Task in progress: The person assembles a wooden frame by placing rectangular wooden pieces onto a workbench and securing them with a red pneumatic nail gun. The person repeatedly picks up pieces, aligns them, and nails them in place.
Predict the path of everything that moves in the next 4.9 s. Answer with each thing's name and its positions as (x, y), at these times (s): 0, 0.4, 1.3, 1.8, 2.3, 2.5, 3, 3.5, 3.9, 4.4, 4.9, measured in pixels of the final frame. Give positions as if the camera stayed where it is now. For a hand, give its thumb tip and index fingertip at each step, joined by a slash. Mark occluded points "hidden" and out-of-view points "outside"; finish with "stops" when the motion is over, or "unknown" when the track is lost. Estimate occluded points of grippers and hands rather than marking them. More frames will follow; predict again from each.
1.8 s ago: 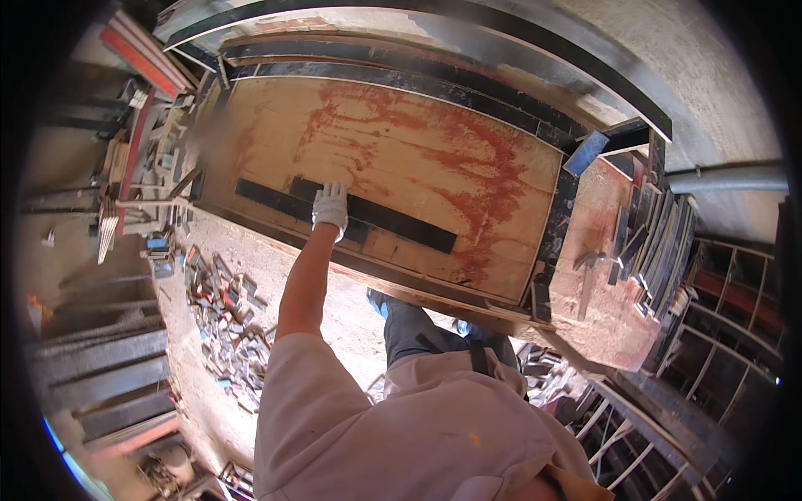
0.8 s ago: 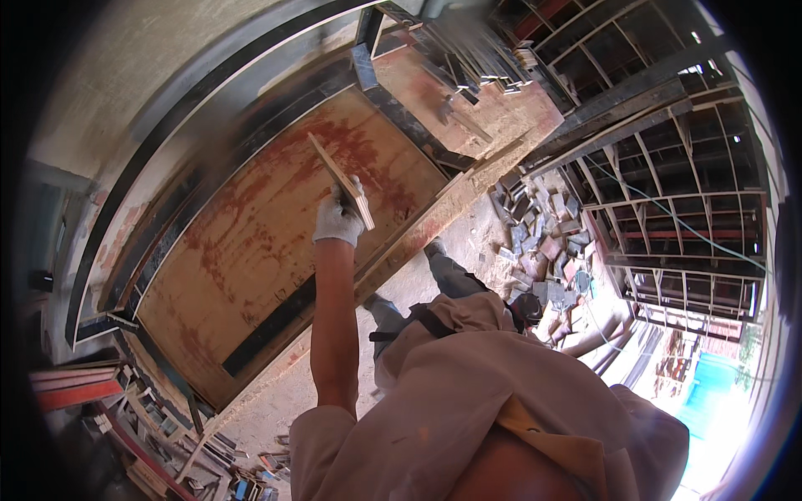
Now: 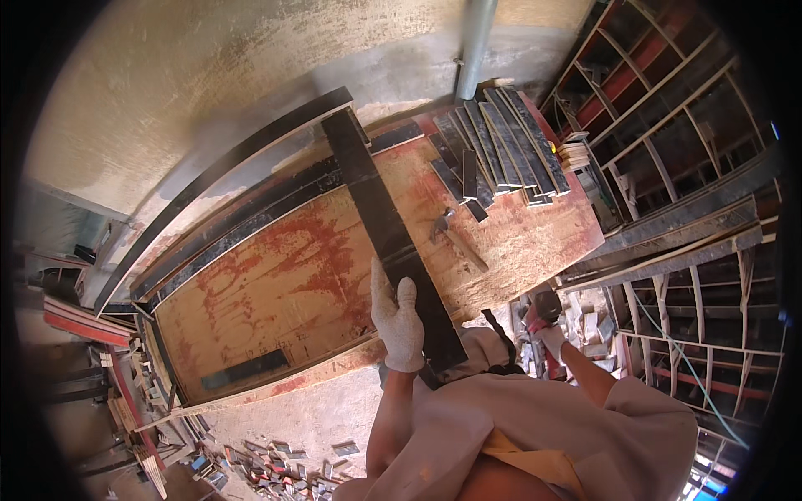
red pneumatic nail gun: (543, 326) (535, 308) (529, 300) (529, 302) (526, 288) (516, 236) (396, 79) (382, 75) (392, 78) (545, 233) (557, 345)
black rectangular wooden plank: (391, 235) (397, 211) (391, 210) (388, 208) (386, 206) (388, 204) (391, 206) (394, 206) (396, 210) (408, 234) (406, 247)
left hand: (405, 281)/(374, 256) (412, 252)/(383, 231) (412, 261)/(385, 241) (411, 260)/(382, 243) (409, 256)/(380, 238) (410, 255)/(380, 237) (411, 256)/(383, 236) (412, 252)/(383, 232) (410, 246)/(382, 228) (458, 315)/(419, 276) (424, 293)/(406, 274)
right hand: (534, 341)/(534, 340) (526, 322)/(524, 319) (519, 311)/(515, 306) (520, 313)/(516, 307) (515, 297)/(511, 292) (503, 247)/(500, 240) (383, 91)/(393, 93) (370, 84)/(373, 91) (380, 81)/(386, 91) (530, 250)/(519, 241) (539, 357)/(543, 372)

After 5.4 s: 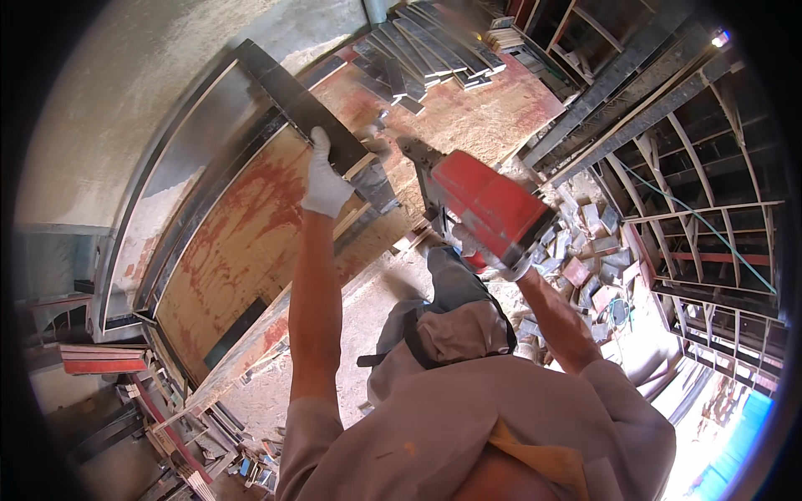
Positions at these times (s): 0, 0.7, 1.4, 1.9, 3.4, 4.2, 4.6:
red pneumatic nail gun: (480, 207) (437, 231) (435, 232) (431, 234) (460, 96) (279, 13) (269, 10)
black rectangular wooden plank: (305, 110) (319, 120) (319, 117) (322, 115) (292, 93) stops
left hand: (311, 133)/(360, 133) (305, 133)/(362, 133) (303, 131)/(365, 134) (305, 131)/(363, 136) (332, 127)/(335, 123) (285, 66)/(290, 74) (287, 66)/(291, 76)
right hand: (460, 235)/(463, 230) (430, 248)/(431, 241) (424, 246)/(424, 238) (423, 247)/(423, 238) (450, 123)/(445, 115) (281, 27)/(287, 23) (278, 22)/(281, 21)

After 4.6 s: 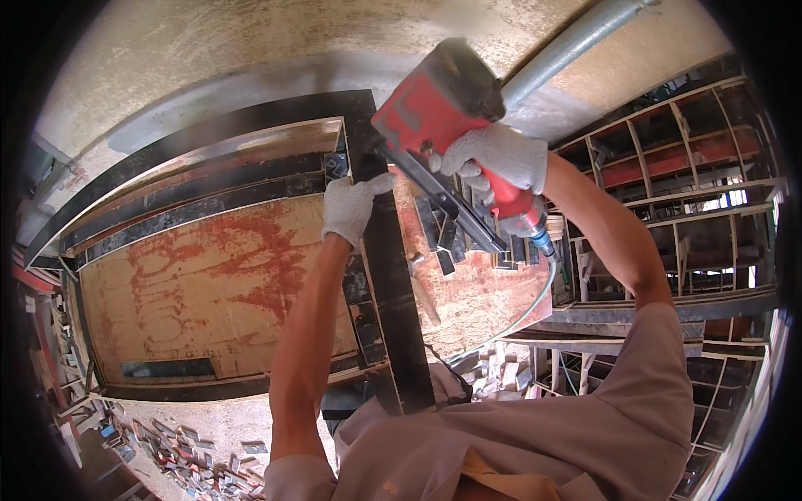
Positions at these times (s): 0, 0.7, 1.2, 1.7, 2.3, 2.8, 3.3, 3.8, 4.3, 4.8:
red pneumatic nail gun: (451, 132) (444, 103) (490, 143) (471, 371) (338, 484) (246, 494) (235, 496) (129, 470) (57, 390) hidden
black rectangular wooden plank: (390, 269) (390, 266) (407, 283) (407, 283) (407, 283) (407, 283) (407, 283) (407, 283) (407, 283) hidden
black rectangular wooden plank: (167, 368) (167, 368) (167, 368) (167, 368) (187, 367) (108, 342) (104, 357) (113, 359) stops
left hand: (386, 180)/(378, 185) (386, 177)/(365, 196) (402, 169)/(388, 169) (213, 360)/(202, 354) (146, 364)/(146, 359) (108, 372)/(109, 372) (105, 398)/(108, 396) (44, 344)/(42, 329) (39, 259)/(34, 236) (36, 262)/(34, 239)
right hand: (448, 169)/(451, 168) (438, 125)/(439, 135) (481, 173)/(497, 180) (412, 371)/(410, 369) (323, 491)/(324, 491) (240, 497)/(242, 500) outside (126, 468)/(128, 468) (60, 402)/(62, 402) unknown

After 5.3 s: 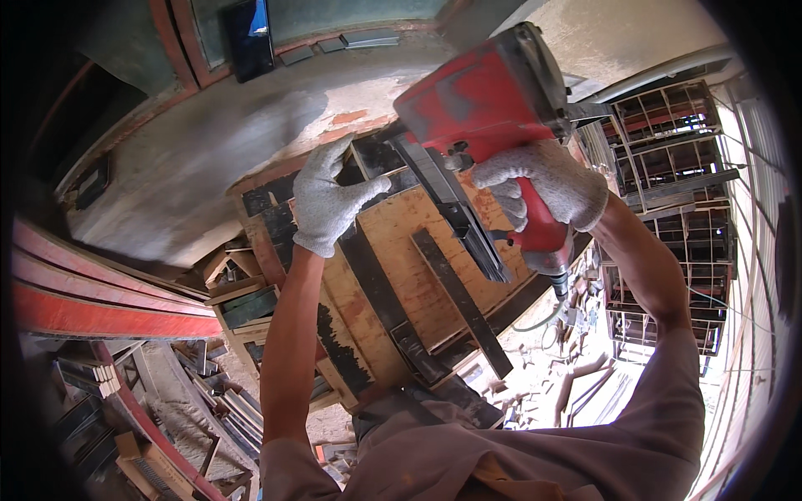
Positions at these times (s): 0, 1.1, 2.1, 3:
red pneumatic nail gun: (489, 132) (487, 118) (471, 122) (501, 123)
left hand: (387, 180)/(358, 138) (403, 178)/(373, 134) (381, 180)/(371, 135) (350, 263)/(326, 249)
right hand: (492, 188)/(474, 176) (491, 143)/(468, 151) (498, 167)/(478, 172) (523, 155)/(522, 163)

